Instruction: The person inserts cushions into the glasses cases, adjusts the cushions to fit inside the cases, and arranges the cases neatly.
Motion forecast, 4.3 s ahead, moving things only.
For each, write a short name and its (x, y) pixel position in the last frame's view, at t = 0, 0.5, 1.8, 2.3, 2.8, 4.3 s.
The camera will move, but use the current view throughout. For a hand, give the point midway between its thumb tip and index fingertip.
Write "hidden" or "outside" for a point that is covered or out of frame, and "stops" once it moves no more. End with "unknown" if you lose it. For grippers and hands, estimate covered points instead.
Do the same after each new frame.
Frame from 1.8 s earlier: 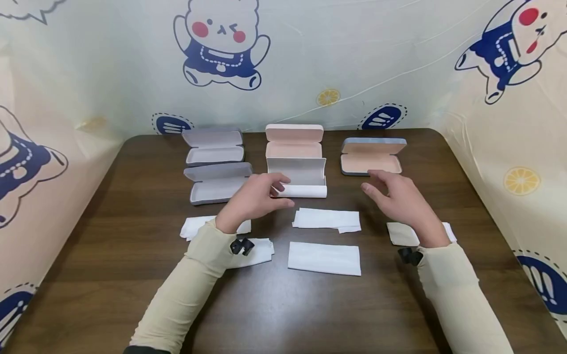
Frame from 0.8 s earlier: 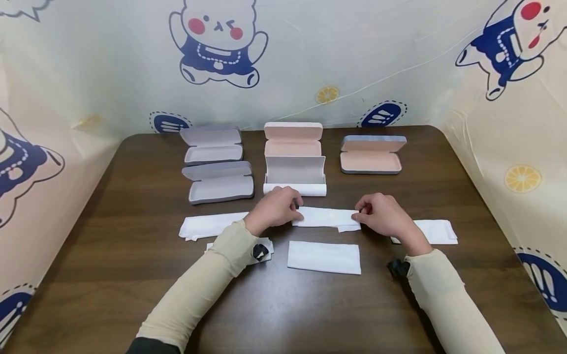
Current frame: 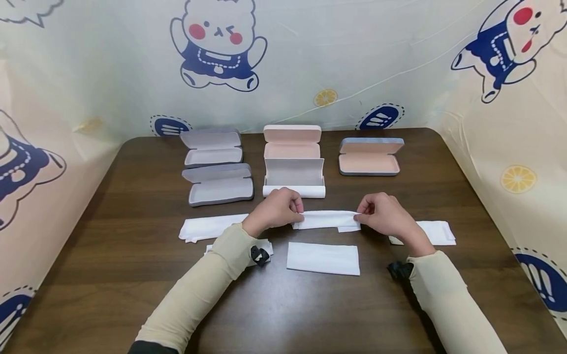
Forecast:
folded white cloth: (327, 219) (324, 213) (296, 183) stops
white glasses case: (294, 183) (294, 183) (294, 183) (294, 183) (294, 183) (284, 188)
left hand: (292, 216) (290, 212) (260, 179) stops
right hand: (349, 217) (346, 209) (317, 177) (314, 173) (313, 172) (317, 168)

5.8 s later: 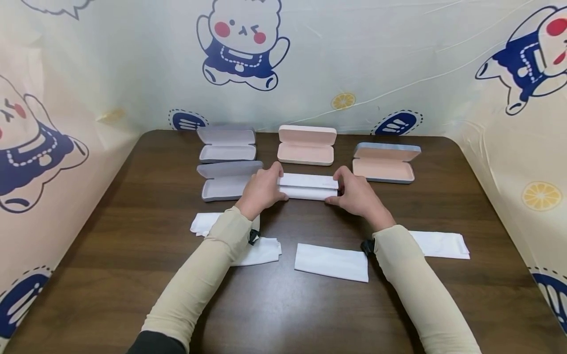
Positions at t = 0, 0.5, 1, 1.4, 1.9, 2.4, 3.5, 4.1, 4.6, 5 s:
folded white cloth: (436, 245) (436, 245) (436, 245) (436, 245) (436, 245) (432, 244) (435, 236) (424, 210) (408, 189) (397, 175)
left hand: (277, 187) (275, 188) (311, 198) (342, 210) (382, 229) (396, 238) (399, 228) (388, 205) (373, 181) (362, 169)
right hand: (323, 190) (325, 191) (359, 198) (392, 210) (428, 224) (448, 236) (456, 229) (446, 205) (427, 184) (415, 171)

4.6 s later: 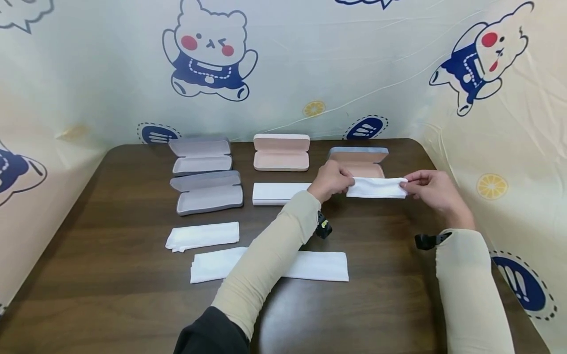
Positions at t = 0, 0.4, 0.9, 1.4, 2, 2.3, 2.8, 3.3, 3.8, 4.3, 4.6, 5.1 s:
folded white cloth: (377, 188) (367, 176) (358, 168) (358, 170) (357, 172) (356, 173) (355, 173) (355, 174) (355, 174) (355, 174) (355, 174) hidden
left hand: (346, 183) (335, 172) (328, 164) (328, 166) (327, 168) (326, 168) (323, 168) (314, 153) (327, 157) (327, 157) (326, 164) (323, 170)
right hand: (395, 183) (384, 171) (375, 164) (373, 165) (371, 168) (370, 169) (371, 168) (384, 153) (379, 154) (378, 156) (376, 164) (380, 171)

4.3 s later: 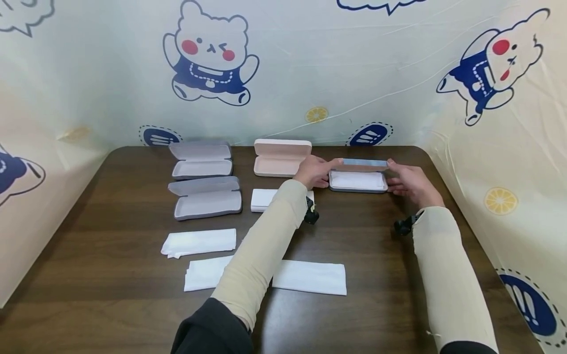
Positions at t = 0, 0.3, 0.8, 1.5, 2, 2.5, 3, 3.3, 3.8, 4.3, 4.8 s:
folded white cloth: (310, 277) (310, 277) (310, 277) (310, 277) (310, 277) (310, 277) (309, 278) (309, 277) (308, 276) (307, 270) (308, 246)
left hand: (328, 163) (328, 170) (325, 177) (314, 192) (299, 218) (286, 256) (276, 269) (275, 269) (272, 268) (275, 260) (276, 242)
right hand: (382, 164) (380, 171) (383, 178) (368, 196) (341, 231) (330, 262) (331, 273) (332, 272) (331, 270) (329, 269) (327, 246)

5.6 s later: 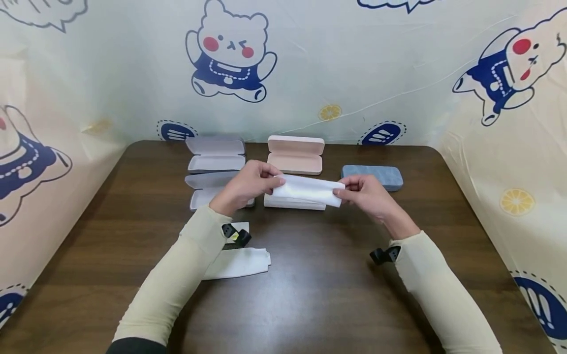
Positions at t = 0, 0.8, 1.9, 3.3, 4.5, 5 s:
folded white cloth: (307, 191) (300, 162) (297, 161) (294, 164) (294, 164) hidden
left hand: (275, 181) (269, 156) (265, 151) (257, 138) (263, 150) (262, 158)
right hand: (327, 192) (315, 160) (310, 161) (321, 141) (311, 152) (311, 160)

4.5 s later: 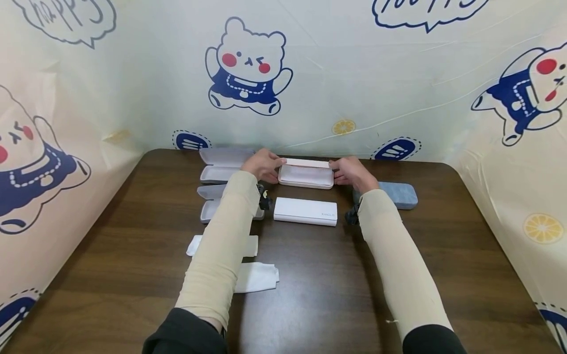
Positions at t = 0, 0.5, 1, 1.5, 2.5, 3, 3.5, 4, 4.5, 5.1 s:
folded white cloth: (254, 277) (254, 277) (254, 277) (254, 277) (254, 277) (236, 282) (238, 280) (238, 281) (236, 277) (234, 260)
left hand: (275, 161) (274, 169) (270, 167) (254, 178) (222, 255) (208, 273) (207, 273) (208, 273) (208, 268) (206, 249)
right hand: (323, 164) (323, 172) (325, 166) (311, 184) (270, 247) (262, 267) (262, 269) (263, 268) (265, 264) (261, 247)

